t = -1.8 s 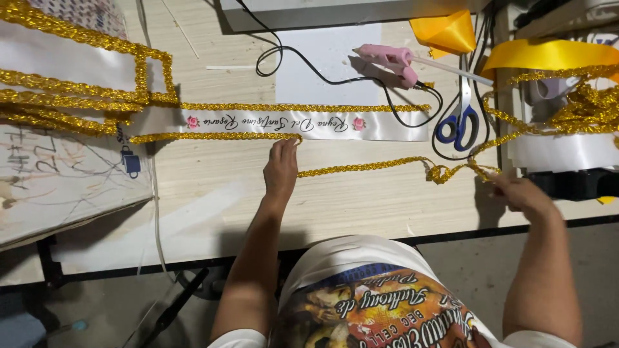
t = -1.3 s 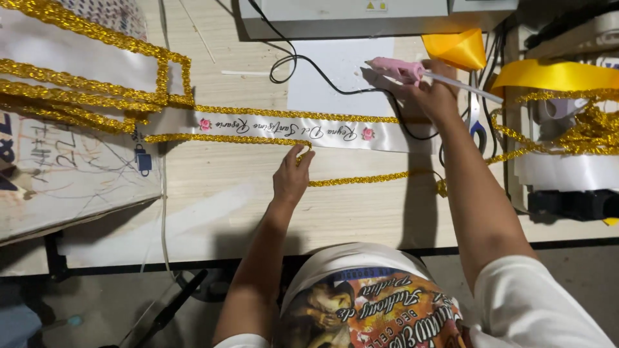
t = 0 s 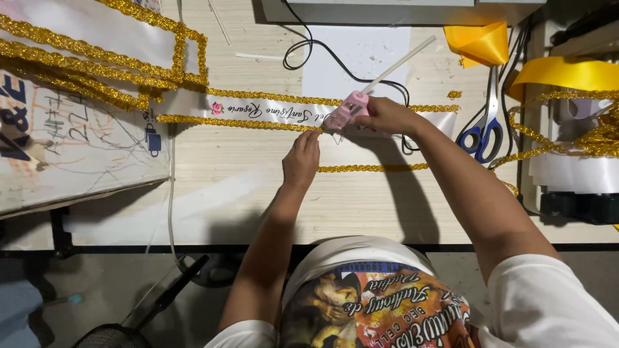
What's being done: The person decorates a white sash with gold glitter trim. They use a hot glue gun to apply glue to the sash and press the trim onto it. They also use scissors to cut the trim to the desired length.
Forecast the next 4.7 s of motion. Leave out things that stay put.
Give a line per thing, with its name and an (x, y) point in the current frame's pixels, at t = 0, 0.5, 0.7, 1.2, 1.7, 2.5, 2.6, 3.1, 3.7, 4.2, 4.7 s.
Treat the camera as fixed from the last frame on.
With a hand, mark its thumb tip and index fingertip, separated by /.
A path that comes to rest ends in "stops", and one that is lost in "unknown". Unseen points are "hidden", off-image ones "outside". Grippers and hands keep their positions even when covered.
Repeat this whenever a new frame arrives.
pink hot glue gun: (348, 110) (345, 111) (344, 111) (347, 112) (364, 115) (392, 116) (395, 117) (406, 119) (410, 132) (449, 47) (429, 46)
right hand: (354, 122)/(355, 119) (350, 120)/(356, 120) (349, 120)/(357, 123) (355, 121)/(361, 122) (372, 124)/(379, 126) (397, 127)/(404, 128) (400, 127)/(409, 132) (414, 129)/(418, 128) (419, 146)/(425, 144) (446, 67)/(449, 57) (446, 72)/(461, 58)

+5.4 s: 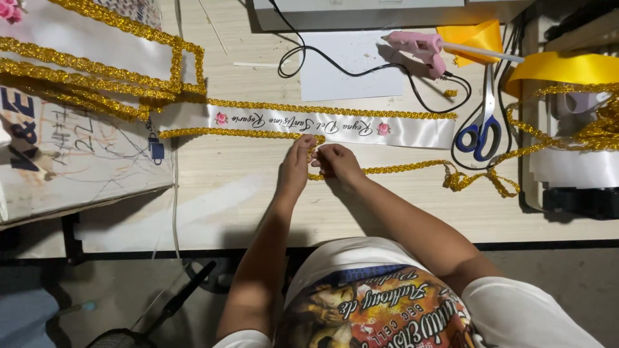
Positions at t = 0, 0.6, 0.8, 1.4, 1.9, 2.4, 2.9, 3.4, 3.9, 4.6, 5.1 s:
gold glitter trim: (385, 170) (384, 174) (391, 175) (382, 153) (383, 148) (382, 146) (380, 146) (379, 145) (374, 145) (379, 144) (380, 145)
left hand: (305, 143)/(310, 136) (312, 150)/(314, 140) (318, 157)/(326, 141) (318, 158)/(328, 143) (320, 157)/(329, 142) (318, 156)/(328, 141) (324, 156)/(338, 140) stops
right hand: (324, 147)/(319, 151) (322, 150)/(323, 154) (341, 155)/(341, 157) (393, 154)/(394, 155) (396, 145)/(401, 148) (393, 144)/(401, 147) (391, 144)/(398, 145) (392, 149)/(394, 141) (370, 160)/(372, 149) (369, 165)/(368, 143) (367, 162)/(365, 143)

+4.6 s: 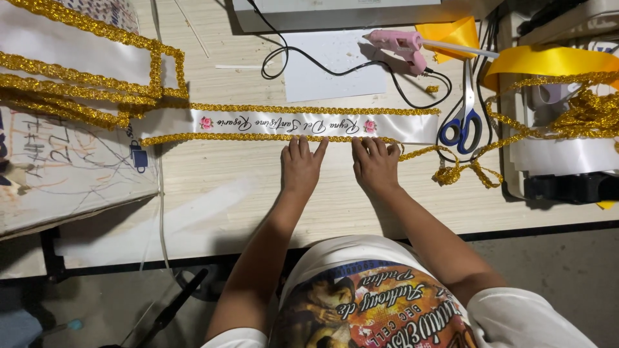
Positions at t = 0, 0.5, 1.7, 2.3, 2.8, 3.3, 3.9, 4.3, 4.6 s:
left hand: (311, 154)/(325, 136) (311, 154)/(323, 136) (335, 162)/(328, 137) (333, 162)/(327, 137) (334, 163)/(328, 138) (334, 165)/(329, 139) (333, 165)/(318, 138) (329, 164)/(317, 138) (327, 164)/(318, 138)
right hand: (357, 161)/(355, 138) (355, 158)/(353, 139) (355, 158)/(361, 138) (361, 154)/(364, 138) (367, 152)/(370, 140) (370, 153)/(372, 139) (379, 151)/(383, 141) (380, 152)/(384, 148) (331, 163)/(333, 153)

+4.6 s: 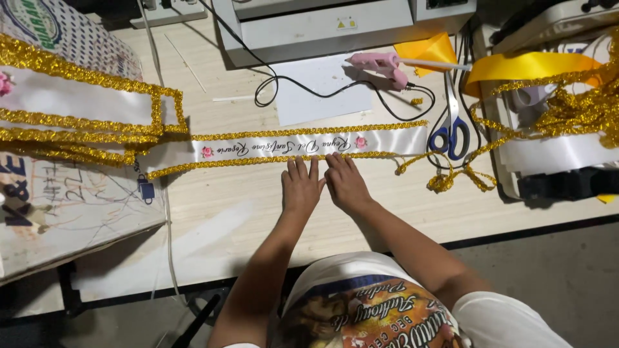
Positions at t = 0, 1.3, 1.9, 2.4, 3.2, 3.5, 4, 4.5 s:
white satin sash with lettering and roses: (286, 146) (294, 147) (262, 140) (251, 137) (249, 139) (253, 142) (257, 140) (258, 140)
gold glitter trim: (364, 155) (361, 154) (338, 151) (328, 146) (330, 147) (343, 148) (355, 148) (376, 152)
left hand: (324, 179)/(313, 156) (231, 169)/(230, 168) (199, 153)/(200, 155) (189, 150)/(191, 151) (243, 163)/(240, 151) (229, 153)/(226, 149) (338, 159)/(341, 145) (339, 154)/(340, 146)
right hand: (327, 179)/(328, 169) (366, 170)/(368, 162) (336, 170)/(333, 162) (322, 167)/(317, 159) (329, 167)/(327, 159) (362, 158)/(360, 154) (368, 158)/(369, 147) (404, 155)/(409, 150)

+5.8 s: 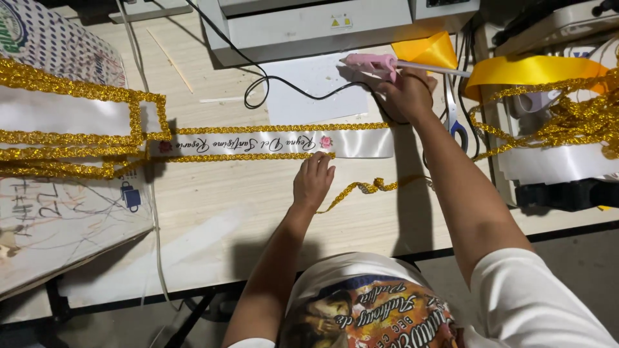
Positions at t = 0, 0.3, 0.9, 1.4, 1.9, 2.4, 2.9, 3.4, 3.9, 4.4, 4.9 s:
pink hot glue gun: (373, 65) (369, 63) (378, 109) (350, 128) (346, 131) (355, 131) (372, 132) (389, 131) (398, 136) (404, 133) (418, 123)
right hand: (380, 88)/(395, 68) (380, 75)/(383, 58) (388, 121)/(383, 114) (361, 135)/(362, 133) (356, 138)/(356, 130) (367, 138)/(364, 131) (382, 137)/(381, 130) (395, 137)/(392, 129) (406, 143)/(407, 136) (411, 139)/(411, 131) (422, 130)/(421, 122)

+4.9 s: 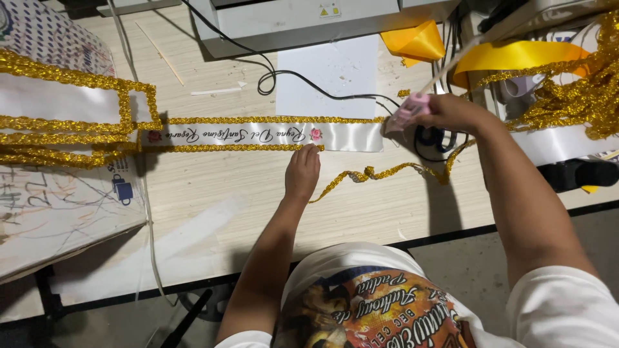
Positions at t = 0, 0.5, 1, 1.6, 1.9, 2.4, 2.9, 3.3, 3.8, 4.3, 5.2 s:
pink hot glue gun: (408, 112) (385, 54) (367, 50) stops
gold glitter trim: (351, 175) (350, 175) (351, 172) (346, 179) (354, 173) (365, 163) (365, 165) (366, 166) (352, 165) (359, 146) (358, 146)
blue-handled scissors: (437, 137) (437, 137) (437, 137) (437, 137) (444, 109) stops
right hand: (414, 120)/(412, 113) (390, 69)/(392, 60) (403, 77)/(415, 67) (342, 146)/(338, 140) (419, 140)/(417, 129) (329, 168)/(324, 163) (408, 133)/(408, 131) (315, 188)/(320, 182) (354, 171)/(356, 176) (384, 150)/(385, 149) (381, 146)/(389, 149)

